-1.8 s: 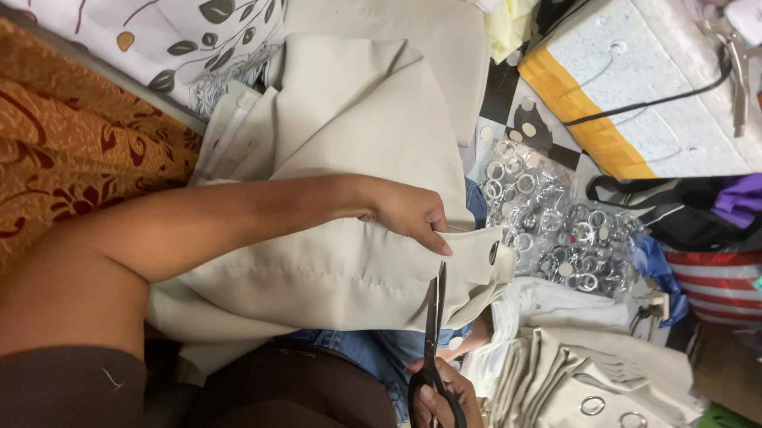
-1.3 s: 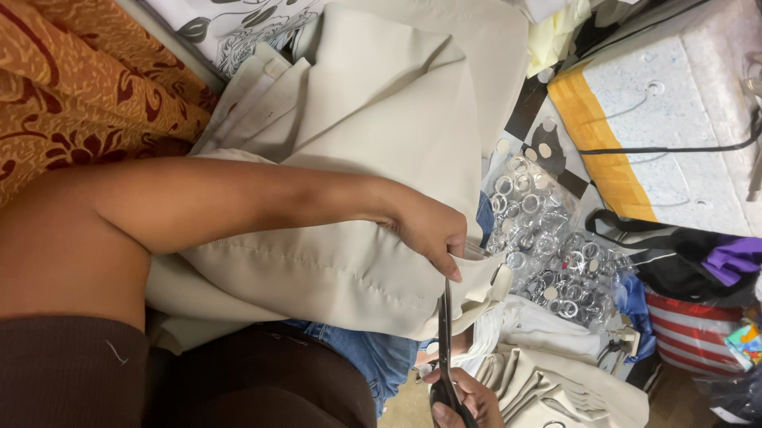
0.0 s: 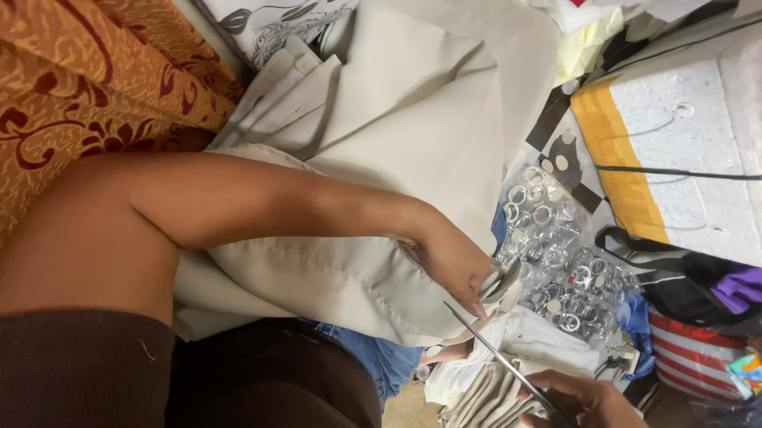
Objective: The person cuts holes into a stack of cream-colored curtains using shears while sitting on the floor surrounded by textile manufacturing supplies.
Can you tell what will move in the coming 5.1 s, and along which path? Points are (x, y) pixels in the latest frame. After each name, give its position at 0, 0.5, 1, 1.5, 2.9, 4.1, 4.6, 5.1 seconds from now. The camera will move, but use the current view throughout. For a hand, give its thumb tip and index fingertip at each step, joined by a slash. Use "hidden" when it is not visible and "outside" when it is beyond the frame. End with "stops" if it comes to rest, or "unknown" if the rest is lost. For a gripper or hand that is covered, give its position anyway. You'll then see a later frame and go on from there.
black-handled shears: (522, 378) (532, 369) (542, 354) (514, 356) (400, 356) (387, 342) (448, 395) (475, 343)
cream curtain with cut holes: (369, 273) (376, 277) (388, 279) (373, 268) (382, 280) (408, 307) (408, 291) (413, 293)
left hand: (482, 318)/(462, 272) (481, 326)/(455, 281) (490, 325)/(457, 279) (415, 299)/(437, 292) (459, 293)/(443, 296) (475, 301)/(464, 312) (467, 278)/(461, 266) (449, 313)/(443, 273)
right hand: outside/(515, 386) (540, 403)/(536, 377) (556, 390)/(557, 372) (525, 394)/(531, 357) (369, 371)/(397, 361) (354, 356)/(366, 351) (447, 385)/(454, 378) (473, 321)/(478, 327)

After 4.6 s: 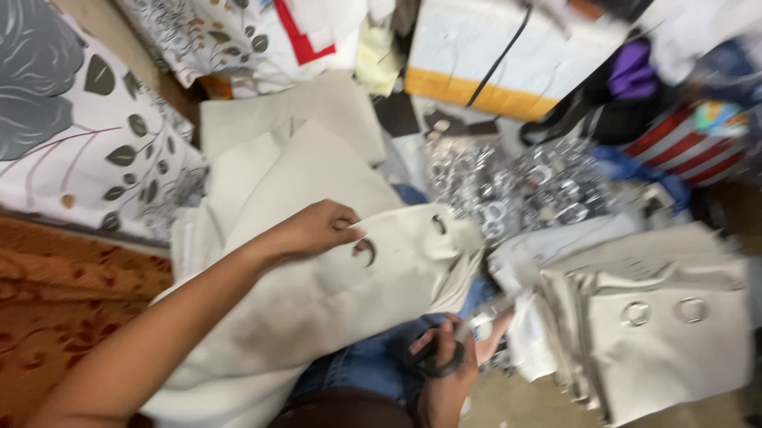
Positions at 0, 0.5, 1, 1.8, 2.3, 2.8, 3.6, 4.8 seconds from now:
black-handled shears: (458, 333) (466, 284) (612, 54) (386, 239) (408, 213) (408, 198) (412, 205) (414, 208)
cream curtain with cut holes: (339, 279) (334, 275) (398, 157) (330, 195) (330, 198) (317, 190) stops
left hand: (364, 236)/(363, 235) (361, 264)/(351, 248) (401, 197)/(415, 176) (309, 237)/(275, 220) (325, 241)/(301, 241) (330, 232)/(320, 207) (335, 227)/(320, 221) (336, 230)/(320, 218)
right hand: (445, 324)/(457, 318) (442, 269)/(463, 272) (520, 58)/(571, 52) (370, 269)/(377, 241) (415, 236)/(414, 206) (427, 187)/(408, 170) (421, 188)/(423, 180) (423, 189)/(439, 191)

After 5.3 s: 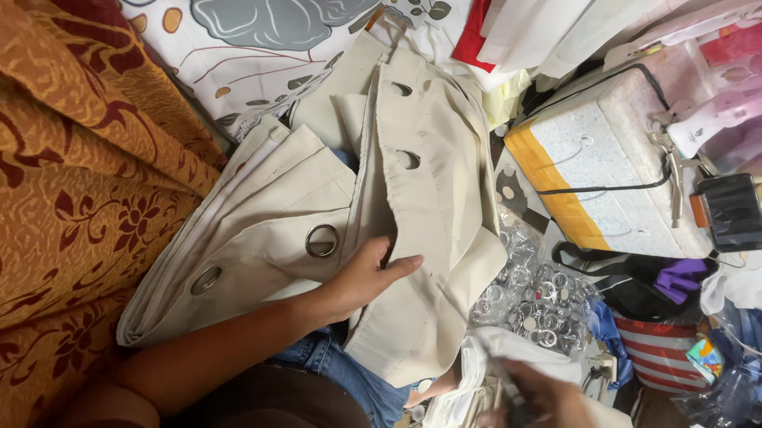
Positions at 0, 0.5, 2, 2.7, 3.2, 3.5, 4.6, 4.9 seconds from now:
black-handled shears: (510, 390) (440, 359) (485, 334) (513, 292) (520, 271) (521, 267) (495, 265) (504, 267)
left hand: (421, 259)/(422, 258) (412, 260)/(416, 262) (403, 253)/(368, 271) (409, 263)/(368, 272) (415, 268)/(373, 276) (417, 268)/(376, 279) (426, 276)/(378, 279) (426, 274)/(378, 275)
right hand: (490, 424)/(486, 364) (449, 403)/(422, 392) (477, 369)/(464, 347) (528, 328)/(510, 314) (545, 308)/(519, 289) (551, 303)/(525, 285) (553, 247)/(547, 266) (584, 263)/(527, 250)

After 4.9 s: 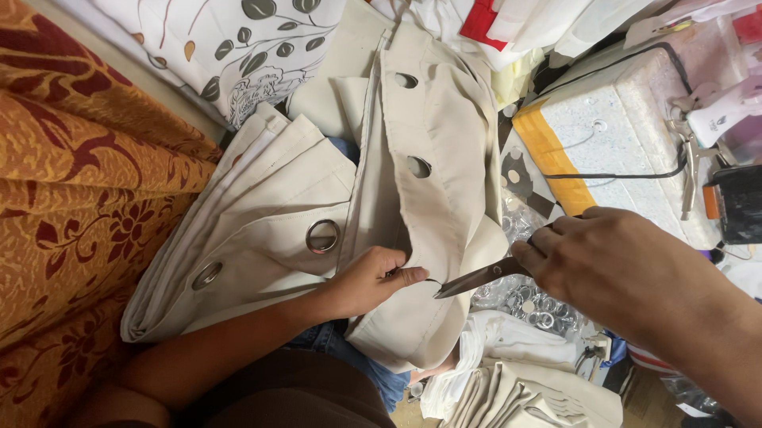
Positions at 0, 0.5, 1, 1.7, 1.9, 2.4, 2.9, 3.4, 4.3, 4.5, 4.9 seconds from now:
black-handled shears: (505, 267) (511, 272) (526, 288) (518, 296) (517, 299) (501, 323) (476, 350) (444, 366) (402, 360) stops
cream curtain with cut holes: (435, 216) (435, 215) (432, 221) (432, 226) (431, 225) (428, 226) (424, 227) (426, 229) (435, 238) (443, 242) (441, 242)
left hand: (426, 272)/(378, 273) (423, 266)/(374, 268) (423, 265)/(374, 271) (423, 264)/(378, 276) (422, 264)/(375, 275) (417, 264)/(412, 289) (414, 265)/(387, 292) (414, 273)/(400, 294) (407, 277)/(407, 298) (411, 280)/(419, 298) (410, 279)/(396, 304)
right hand: (586, 267)/(530, 251) (589, 278)/(545, 266) (619, 302)/(549, 275) (600, 322)/(537, 286) (602, 327)/(537, 291) (522, 352)/(514, 319) (470, 384)/(485, 348) (425, 392)/(449, 370) (371, 385)/(401, 371) (370, 381)/(400, 370) (368, 381)/(393, 373)

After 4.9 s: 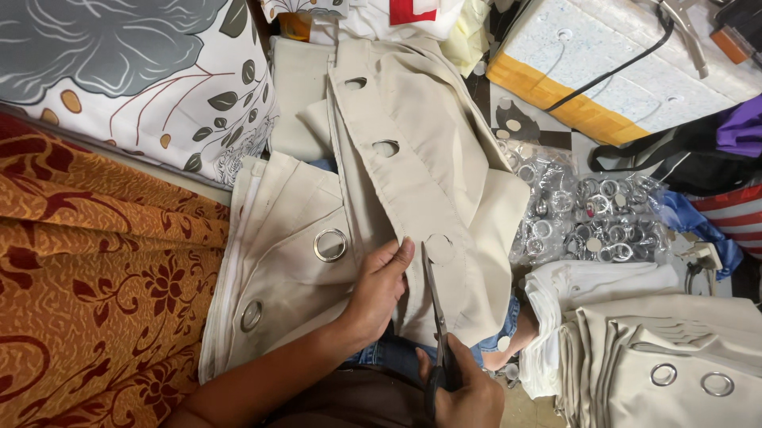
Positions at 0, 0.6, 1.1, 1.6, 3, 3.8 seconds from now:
black-handled shears: (441, 326) (439, 324) (571, 283) (488, 217) hidden (527, 328)
cream curtain with cut holes: (423, 196) (429, 197) (427, 182) (416, 173) (501, 194) (515, 192)
left hand: (410, 241)/(406, 267) (417, 241)/(440, 243) (436, 166)/(447, 160) (461, 228)/(444, 198) (547, 236)/(526, 239) (542, 228)/(520, 235)
right hand: (420, 354)/(442, 338) (416, 352)/(426, 344) (534, 287)/(555, 266) (458, 232)/(488, 213) unknown

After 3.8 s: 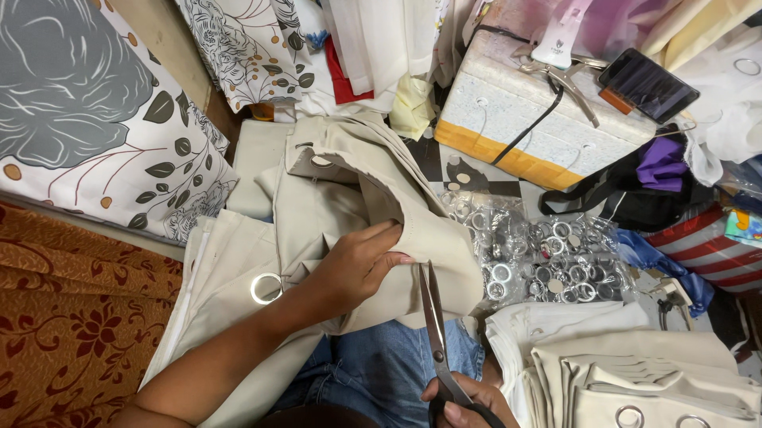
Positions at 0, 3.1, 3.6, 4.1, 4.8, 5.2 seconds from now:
black-handled shears: (439, 359) hidden hidden hidden (523, 323) (536, 305)
cream curtain with cut holes: (381, 224) (308, 235) (299, 238) (313, 240) (335, 244) (335, 242)
left hand: (408, 253)/(391, 261) (369, 263)/(370, 294) (377, 280)/(334, 301) (376, 288)/(334, 307) (386, 298)/(342, 316) (382, 295)/(351, 318)

